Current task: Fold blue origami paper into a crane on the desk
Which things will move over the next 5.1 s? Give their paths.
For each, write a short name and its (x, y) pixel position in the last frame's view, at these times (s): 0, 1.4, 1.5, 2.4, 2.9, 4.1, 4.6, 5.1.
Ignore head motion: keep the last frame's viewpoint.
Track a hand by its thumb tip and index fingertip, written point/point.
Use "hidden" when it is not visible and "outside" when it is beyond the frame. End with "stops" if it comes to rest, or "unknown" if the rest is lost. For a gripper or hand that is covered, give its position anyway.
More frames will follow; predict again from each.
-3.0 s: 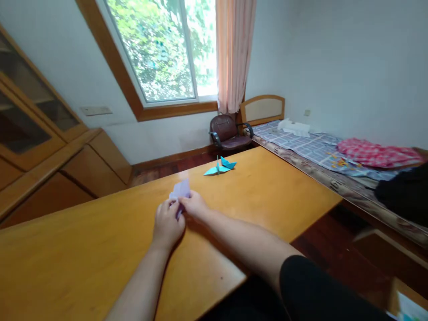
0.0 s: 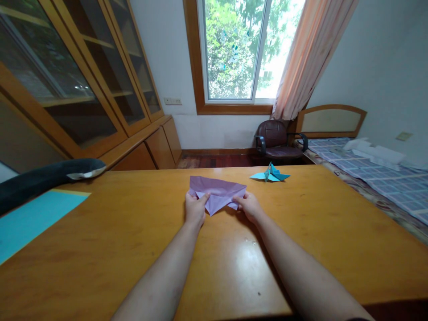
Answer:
lavender origami paper: (217, 193) (229, 195) (229, 194) (226, 194) (226, 195) (216, 196) (167, 191) (164, 192)
light blue paper crane: (266, 176) (266, 176) (266, 176) (266, 176) (266, 176) (266, 176) (265, 175) (235, 180)
left hand: (210, 191)/(200, 186) (227, 209)/(223, 199) (224, 209)/(221, 197) (221, 208)/(224, 204) (217, 205)/(222, 203) (225, 212)/(217, 196) (179, 198)/(168, 191) (206, 198)/(206, 201)
right hand: (231, 198)/(232, 197) (234, 205)/(227, 202) (233, 205)/(226, 200) (231, 215)/(224, 207) (231, 211)/(226, 208) (225, 209)/(221, 200) (261, 184)/(261, 174) (238, 190)/(237, 177)

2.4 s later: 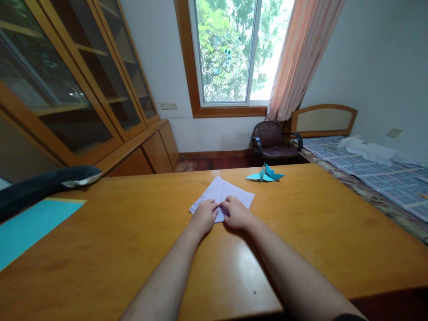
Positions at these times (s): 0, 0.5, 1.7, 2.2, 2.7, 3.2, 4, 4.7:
lavender origami paper: (222, 196) (221, 196) (212, 198) (163, 195) (159, 196) stops
light blue paper crane: (261, 177) (261, 177) (261, 177) (261, 176) (230, 181) (213, 202) (219, 201) (219, 199)
left hand: (217, 210)/(220, 206) (213, 207)/(219, 205) (222, 214)/(213, 198) (176, 202)/(165, 195) (202, 201)/(202, 203) (219, 209)/(216, 199) (225, 209)/(221, 200) (223, 206)/(222, 198)
right hand: (227, 217)/(220, 209) (227, 212)/(223, 209) (222, 211)/(217, 202) (256, 184)/(257, 175) (234, 191)/(232, 179) (218, 211)/(210, 201) (222, 202)/(220, 199) (219, 206)/(218, 201)

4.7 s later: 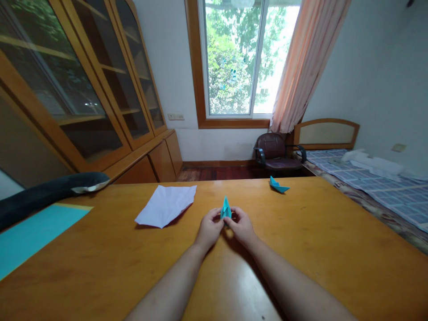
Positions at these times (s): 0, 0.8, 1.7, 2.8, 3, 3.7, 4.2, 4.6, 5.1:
light blue paper crane: (226, 211) (227, 211) (228, 214) (226, 220) (225, 220) (226, 218) (225, 218) (225, 217) (218, 214)
left hand: (228, 218)/(228, 209) (228, 216)/(221, 208) (226, 218)/(225, 217) (226, 220)/(224, 213) (225, 219)/(226, 215) (221, 210)/(225, 215) (224, 212)/(227, 214) (226, 216)/(226, 215) (219, 211)/(217, 211)
right hand: (225, 218)/(224, 212) (227, 216)/(229, 211) (226, 221)/(228, 221) (225, 220)/(225, 211) (225, 219)/(223, 214) (225, 212)/(231, 215) (222, 217)/(225, 221) (226, 212)/(225, 218) (220, 224)/(224, 221)

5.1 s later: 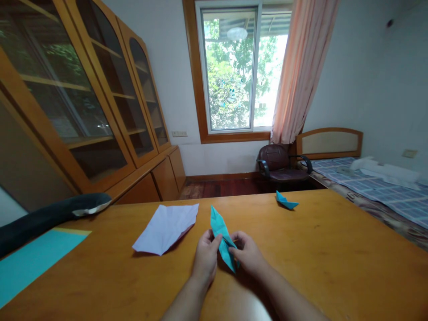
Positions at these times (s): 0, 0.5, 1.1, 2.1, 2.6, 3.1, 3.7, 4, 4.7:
light blue paper crane: (222, 237) (214, 233) (225, 239) (232, 235) (231, 236) (231, 237) (230, 239) (230, 241) (233, 253)
left hand: (224, 234)/(221, 232) (213, 228)/(209, 229) (221, 231)/(222, 234) (242, 245)/(238, 241) (231, 237)/(228, 228) (231, 236)/(230, 239) (228, 237)/(226, 240) (232, 241)/(225, 234) (235, 249)/(233, 239)
right hand: (225, 248)/(229, 245) (230, 251)/(234, 249) (228, 240)/(234, 246) (234, 236)/(237, 236) (230, 238)/(231, 237) (233, 232)/(232, 240) (231, 237)/(229, 237) (230, 241)/(237, 242) (234, 250)/(231, 240)

